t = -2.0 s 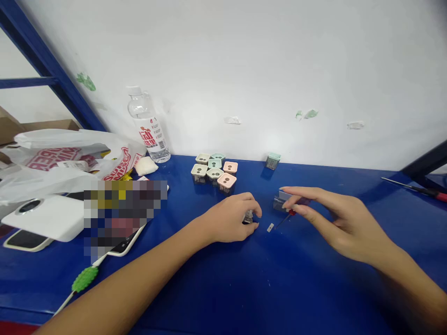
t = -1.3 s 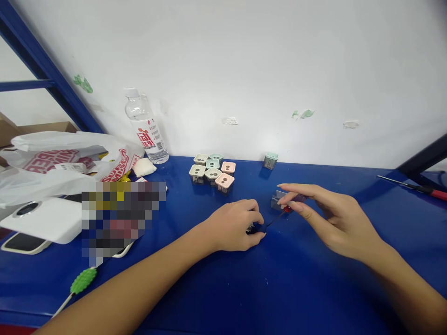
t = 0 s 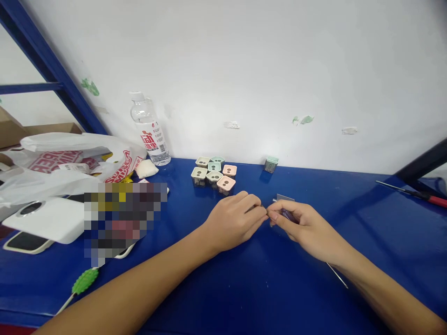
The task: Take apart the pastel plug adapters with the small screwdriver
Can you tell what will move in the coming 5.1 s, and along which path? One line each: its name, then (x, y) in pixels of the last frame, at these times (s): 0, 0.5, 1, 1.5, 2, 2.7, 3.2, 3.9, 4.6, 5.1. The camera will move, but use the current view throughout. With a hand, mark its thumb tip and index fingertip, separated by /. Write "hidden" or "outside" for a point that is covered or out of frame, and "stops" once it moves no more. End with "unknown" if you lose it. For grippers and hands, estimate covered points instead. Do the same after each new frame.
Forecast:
small red and purple screwdriver: (313, 244) (323, 241) (315, 243) (309, 245) (305, 220) (281, 209) (293, 203) (295, 203) (300, 208) (295, 212)
cream adapter lid with inner block: hidden hidden (259, 218) (260, 223) (245, 208) (244, 212) (245, 217) (244, 216) (250, 221) (253, 225)
small metal plate: (268, 210) (268, 216) (268, 215) (263, 219) hidden hidden hidden hidden hidden hidden
left hand: (265, 216)/(261, 216) (268, 220)/(263, 216) (270, 228)/(279, 193) (274, 233)/(278, 187) (261, 215)/(264, 207) (255, 221)/(258, 221) (262, 228)/(260, 228) (263, 225)/(259, 228) (266, 241)/(270, 213) (263, 239)/(272, 214)
right hand: (268, 212)/(272, 224) (272, 213)/(275, 228) (269, 214)/(272, 227) (262, 220)/(274, 229) (291, 193)/(281, 187) (285, 200)/(275, 193) (302, 192)/(293, 181) (303, 194)/(297, 181) (309, 201)/(301, 189) (304, 208)/(298, 192)

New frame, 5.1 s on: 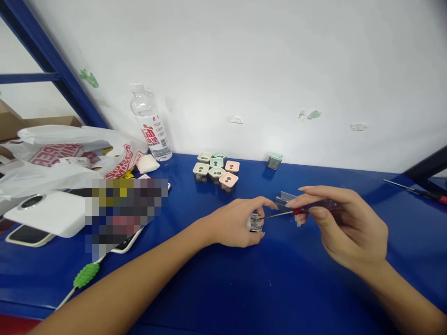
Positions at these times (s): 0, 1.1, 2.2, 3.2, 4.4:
small red and purple screwdriver: (301, 210) (310, 205) (309, 211) (291, 219) (286, 215)
left hand: (265, 237)/(275, 211) (269, 225)/(267, 228) (271, 223)/(267, 233) (264, 239)/(274, 224) (263, 238)/(275, 218)
right hand: (310, 206)/(305, 190) (331, 200)/(327, 182) (319, 208)/(322, 184) (299, 224)/(292, 204) (298, 213)/(287, 180)

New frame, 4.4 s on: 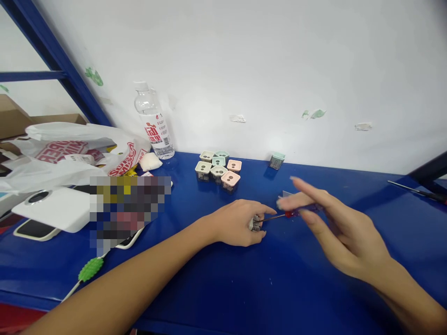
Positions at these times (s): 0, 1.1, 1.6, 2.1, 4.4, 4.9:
small red and purple screwdriver: (291, 214) (316, 211) (306, 235) hidden hidden hidden
cream adapter lid with inner block: (256, 222) (253, 205) (259, 218) (266, 227) (254, 176) (254, 176)
smoky translucent adapter shell: (286, 197) (288, 201) (270, 219) (276, 229) (252, 184) (252, 184)
left hand: (265, 237)/(277, 217) (270, 223)/(266, 171) (279, 258)/(278, 178) (295, 273)/(294, 186) (264, 217)/(268, 208) (261, 216)/(264, 204)
right hand: (302, 212)/(292, 178) (286, 211)/(288, 199) (266, 234)/(263, 221) (265, 237)/(261, 226) unknown

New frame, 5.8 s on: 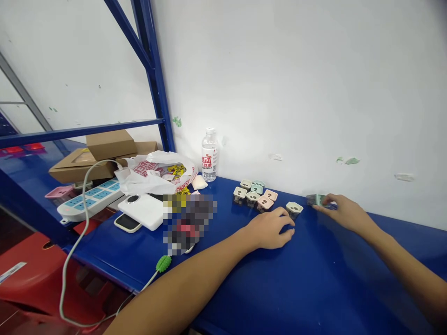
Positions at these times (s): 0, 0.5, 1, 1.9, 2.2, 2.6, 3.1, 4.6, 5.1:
small red and purple screwdriver: (356, 206) (342, 208) (357, 216) (339, 252) (333, 251) (332, 250) (325, 262) (339, 250) (361, 262)
mint green adapter lid: (318, 199) (310, 189) (316, 201) (304, 239) (300, 238) (300, 232) (300, 231) (299, 229) (299, 240)
smoky translucent adapter shell: (312, 200) (304, 192) (312, 205) (281, 240) (279, 239) (276, 235) (273, 226) hidden hidden
clear plastic insert: hidden hidden hidden hidden hidden (293, 252) (291, 252) (308, 239) (323, 250)
left hand: (295, 234)/(296, 228) (297, 234)/(297, 232) (298, 234)/(298, 230) (294, 260)/(288, 233) (286, 263)/(285, 235) (287, 257)/(283, 232) (277, 241)/(273, 223) (294, 237)/(295, 225) (313, 244)/(308, 235)
right hand: (313, 204)/(323, 206) (305, 197)/(310, 187) (314, 208)/(323, 209) (304, 245)/(299, 219) (301, 245)/(298, 232) (304, 240)/(300, 216) (296, 255)/(286, 239) (305, 242)/(300, 241) (317, 258)/(309, 252)

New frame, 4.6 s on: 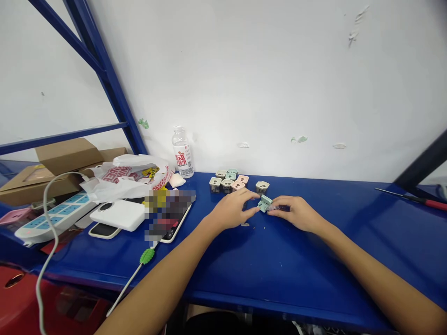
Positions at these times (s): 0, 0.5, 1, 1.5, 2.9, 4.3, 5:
small red and purple screwdriver: (293, 211) (301, 213) (299, 208) (301, 207) (292, 210) stops
mint green adapter lid: (265, 203) (263, 211) (258, 202) (255, 199) (257, 199) (263, 198) (264, 201)
clear plastic insert: (272, 209) (276, 213) (271, 200) (271, 200) (265, 201) (270, 201) (270, 202)
left hand: (259, 209)/(260, 200) (269, 210)/(269, 205) (264, 196)/(258, 190) (260, 193)/(260, 193) (259, 195)/(258, 187) (266, 203)/(267, 186) (264, 208)/(268, 190)
right hand: (268, 212)/(267, 213) (272, 219)/(268, 217) (272, 200)/(263, 195) (272, 202)/(268, 198) (264, 202)/(265, 202) (268, 202)/(275, 216) (267, 206)/(277, 216)

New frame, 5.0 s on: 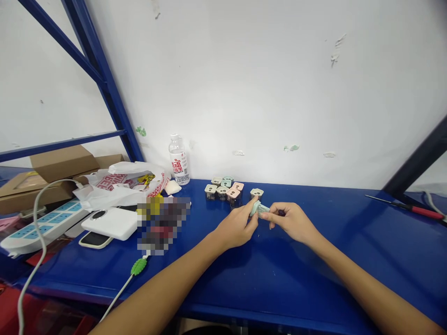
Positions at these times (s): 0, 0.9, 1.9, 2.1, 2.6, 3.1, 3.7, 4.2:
small red and purple screwdriver: (286, 215) (287, 206) (266, 218) (265, 217) (268, 215) (272, 225) (282, 213) (279, 218)
mint green adapter lid: (258, 208) (243, 202) (231, 220) (234, 222) (237, 223) (245, 221) (253, 217) (255, 216)
clear plastic insert: (263, 210) (246, 202) hidden hidden hidden hidden (256, 218) (258, 216)
small metal plate: (240, 233) (240, 233) (240, 233) (241, 233) (241, 232) (252, 223) (263, 209) (259, 216)
left hand: (258, 216)/(261, 197) (247, 211)/(244, 200) (238, 228)/(233, 226) (239, 234)/(241, 226) (237, 230)/(241, 231) (251, 227)/(255, 228) (266, 237)/(265, 209) (264, 224)/(262, 211)
right hand: (260, 214)/(270, 224) (272, 199)/(263, 204) (265, 211)/(260, 219) (266, 209)/(260, 218) (271, 205)/(264, 215) (256, 224)/(258, 226) (263, 211)/(267, 217) (258, 217)/(266, 222)

